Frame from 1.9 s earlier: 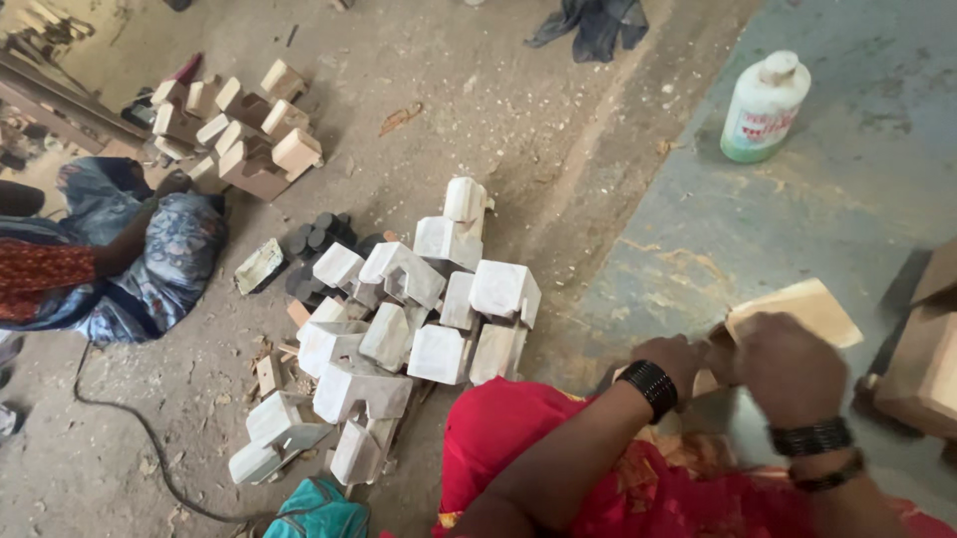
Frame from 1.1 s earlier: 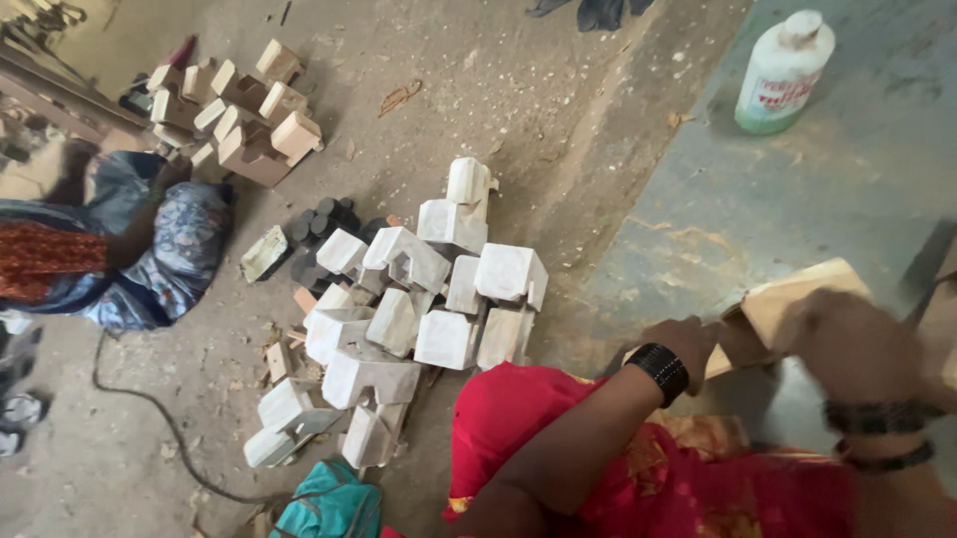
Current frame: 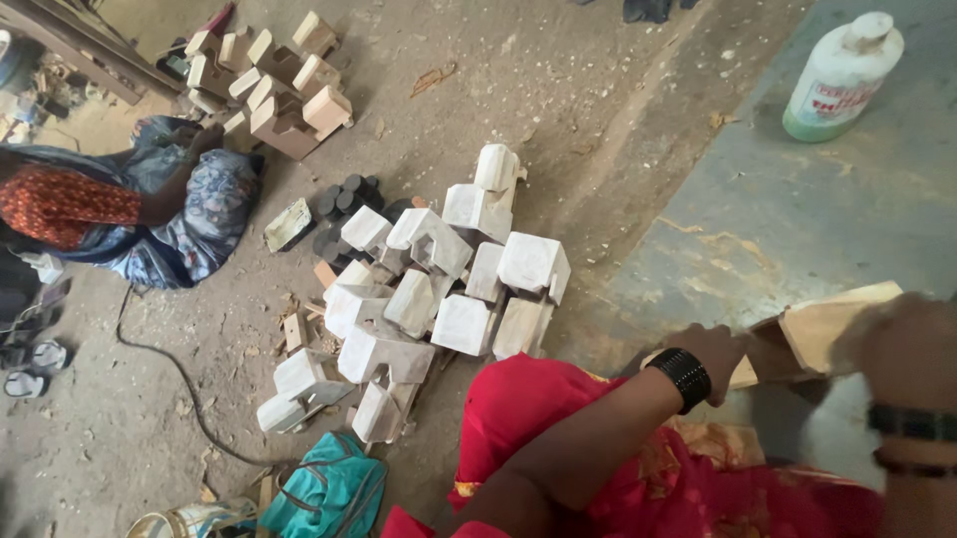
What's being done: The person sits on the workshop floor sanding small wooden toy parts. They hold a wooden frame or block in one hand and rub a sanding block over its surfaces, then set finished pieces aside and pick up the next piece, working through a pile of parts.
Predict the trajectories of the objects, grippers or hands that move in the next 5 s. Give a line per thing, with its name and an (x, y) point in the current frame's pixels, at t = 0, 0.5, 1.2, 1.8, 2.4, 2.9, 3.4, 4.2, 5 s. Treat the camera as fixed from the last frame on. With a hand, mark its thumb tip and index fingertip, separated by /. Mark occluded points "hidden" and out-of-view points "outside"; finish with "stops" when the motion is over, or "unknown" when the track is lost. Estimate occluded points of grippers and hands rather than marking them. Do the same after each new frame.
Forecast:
wooden toy truck body: (782, 344) (784, 344) (806, 339) (782, 341) stops
dark sanding block: hidden (865, 327) (915, 302) (846, 306) (830, 320) (884, 302) (838, 315) (892, 297) (903, 307)
left hand: (711, 399)/(743, 346) (758, 350)/(761, 309) (806, 343)/(775, 288) (738, 399)/(726, 340) (740, 397)/(726, 340) stops
right hand: (857, 339)/(860, 329) (840, 332)/(854, 311) (889, 303)/(904, 296) (878, 330)/(883, 334) (881, 334)/(884, 340) (882, 325)/(889, 335) (879, 323)/(886, 332) (869, 328)/(879, 339) (868, 323)/(876, 329)

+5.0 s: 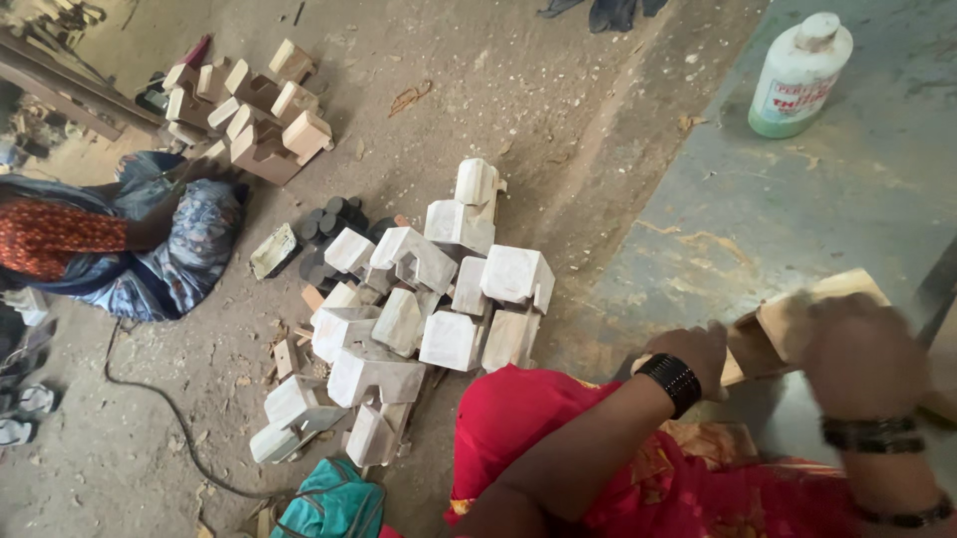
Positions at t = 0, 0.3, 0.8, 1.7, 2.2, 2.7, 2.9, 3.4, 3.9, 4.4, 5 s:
wooden toy truck body: (761, 338) (766, 340) (763, 268) (789, 272) (779, 272) (778, 270) (779, 268) (764, 329) (784, 321) (737, 311) (752, 326)
dark sanding block: (871, 296) (876, 299) (849, 312) (786, 304) (766, 311) (813, 298) (780, 304) (781, 321) (746, 322) (716, 324) (754, 325)
left hand: (727, 397)/(709, 339) (688, 414)/(714, 322) (730, 287)/(713, 269) (741, 279)/(732, 261) (752, 291)/(730, 261) (750, 304)/(679, 251) (754, 313)/(739, 291) (740, 377)/(743, 299) (731, 376)/(733, 302) (684, 361)/(672, 300) (679, 380)/(673, 329)
right hand: (839, 314)/(848, 319) (885, 298)/(895, 304) (835, 314)/(850, 305) (777, 304)/(786, 309) (784, 309)/(795, 299) (787, 306)/(795, 300) (784, 303)/(800, 316) (772, 321)/(778, 328) unknown

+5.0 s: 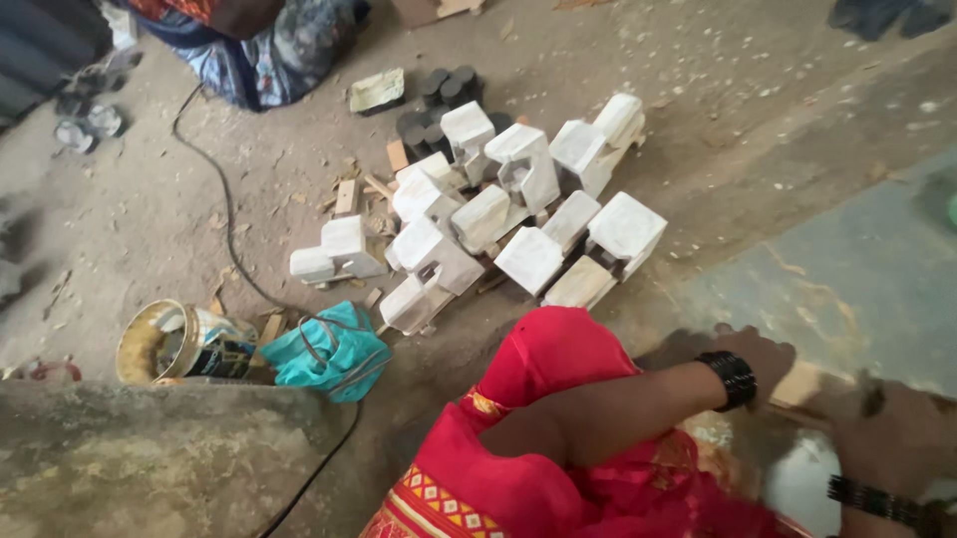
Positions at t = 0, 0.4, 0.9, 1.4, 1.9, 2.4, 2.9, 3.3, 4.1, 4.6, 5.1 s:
wooden toy truck body: (815, 395) (903, 413) (875, 397) (875, 397) (875, 397) (875, 397) (805, 387) (918, 422) (913, 416) (826, 394) (818, 368)
dark sanding block: (867, 398) outside outside hidden outside outside outside (857, 412) (846, 436) outside outside
left hand: (756, 407)/(775, 360) (783, 474)/(809, 463) outside outside outside (795, 529)/(861, 456) (792, 443)/(793, 379) (766, 391)/(778, 366) (785, 419)/(799, 365) (894, 467)/(897, 448) (882, 414)/(885, 396)
right hand: (869, 394)/(876, 406) outside outside outside outside unknown

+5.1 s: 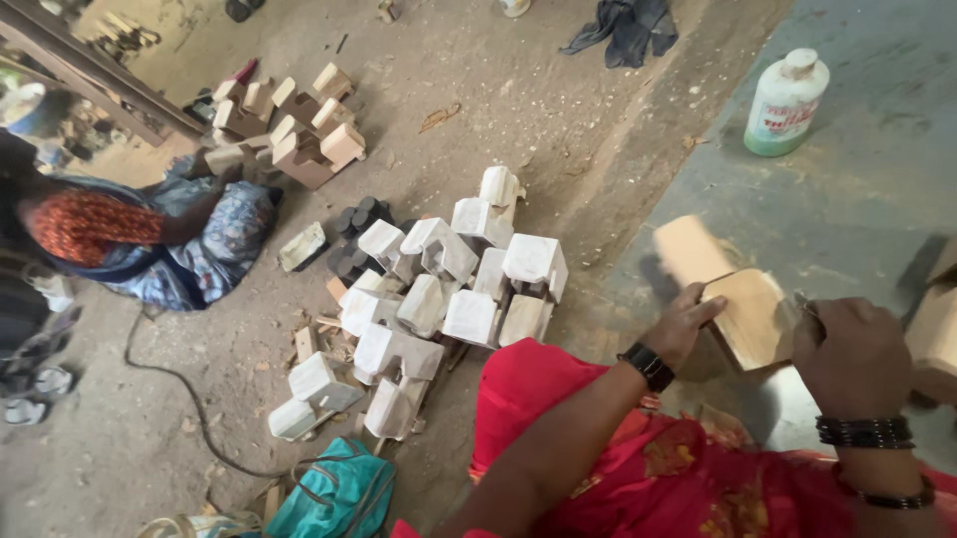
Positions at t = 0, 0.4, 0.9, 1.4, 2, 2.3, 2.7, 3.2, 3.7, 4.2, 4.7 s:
wooden toy truck body: (725, 294) (734, 303) (737, 301) (744, 314) (743, 314) (740, 308) (736, 315) (737, 317) (747, 313) stops
dark sanding block: (804, 312) (723, 328) (713, 344) (724, 356) (729, 337) (743, 329) (769, 324) (805, 317) (805, 321) (737, 348) (717, 367)
left hand: (730, 291)/(734, 280) (709, 284)/(723, 282) (710, 282)/(717, 289) (717, 290)/(726, 303) (719, 291)/(727, 297) (712, 287)/(738, 307) (713, 288)/(736, 297) (720, 298)/(731, 298) (754, 319)/(754, 314) (729, 297)/(741, 301) (729, 297)/(740, 289)
right hand: (801, 322)/(808, 321) (734, 344)/(733, 338) (736, 350)/(739, 349) (743, 373)/(741, 361) (720, 369)/(723, 366) (736, 365)/(742, 366) (732, 359)/(732, 348) (797, 316)/(802, 311) (776, 323)/(782, 310) (745, 361)/(744, 352) (723, 365)/(725, 343)

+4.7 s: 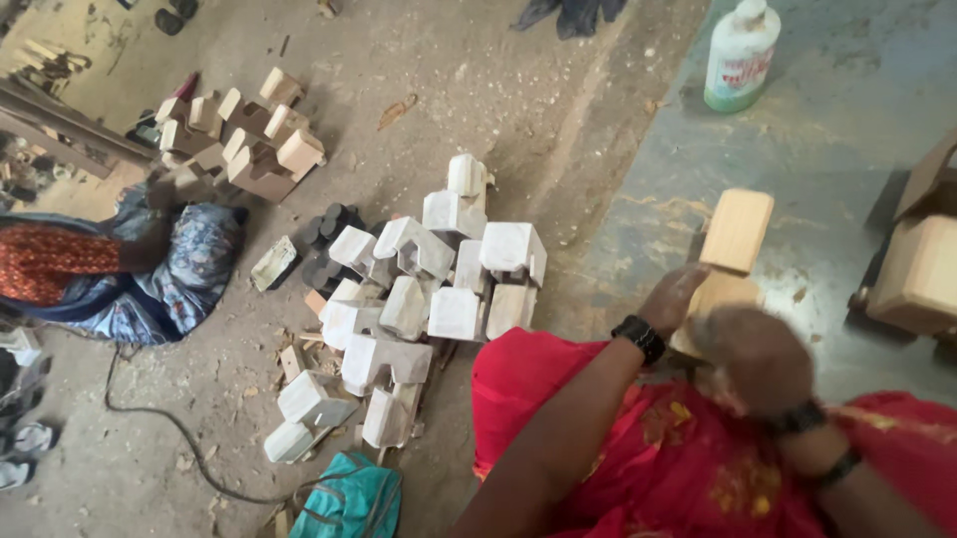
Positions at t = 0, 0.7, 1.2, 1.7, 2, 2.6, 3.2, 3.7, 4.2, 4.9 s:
wooden toy truck body: (727, 269) (727, 265) (723, 264) (723, 264) (721, 265) (722, 265) (730, 271) (744, 270) (718, 281) (682, 287)
dark sanding block: (706, 335) (734, 308) (718, 333) (714, 321) (677, 328) (670, 324) (780, 266) (848, 258) (787, 264) (763, 272)
left hand: (709, 262)/(719, 252) (705, 262)/(712, 260) (700, 262)/(711, 265) (694, 256)/(731, 264) (687, 248)/(728, 253) (701, 255)/(705, 267) (708, 260)/(707, 247) (708, 333)/(733, 283) (690, 324)/(703, 281) (750, 322)/(752, 273)
right hand: (711, 332)/(711, 310) (729, 335)/(725, 309) (742, 330)/(738, 317) (712, 328)/(712, 322) (691, 327)/(684, 318) (685, 324)/(678, 315) (766, 273)/(779, 263) (839, 251)/(854, 246) (764, 285)/(774, 276) (781, 276)/(789, 275)

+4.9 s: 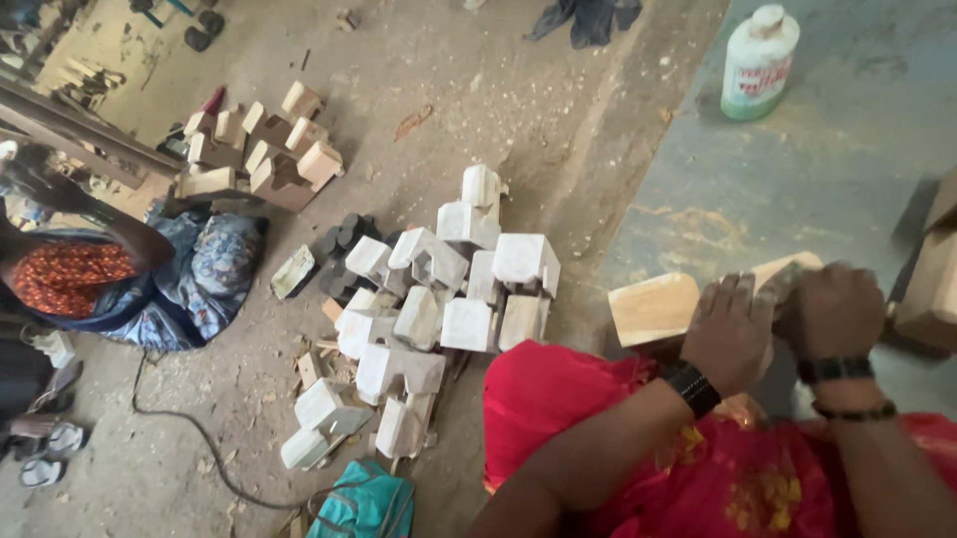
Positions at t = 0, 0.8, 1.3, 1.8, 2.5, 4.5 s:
wooden toy truck body: (695, 302) (684, 302) (688, 302) (687, 304) (687, 303) (674, 303)
dark sanding block: (781, 287) (816, 298) (822, 298) (820, 298) (816, 303) hidden
left hand: (766, 340)/(768, 289) (744, 346)/(752, 278) (746, 353)/(755, 279) (753, 357)/(755, 279) (748, 357)/(753, 279) (737, 337)/(740, 279)
right hand: (799, 291)/(808, 290) (800, 288)/(819, 291) (800, 294)/(817, 288) (801, 299)/(812, 303) (799, 298)/(812, 302) (767, 307)/(786, 301)

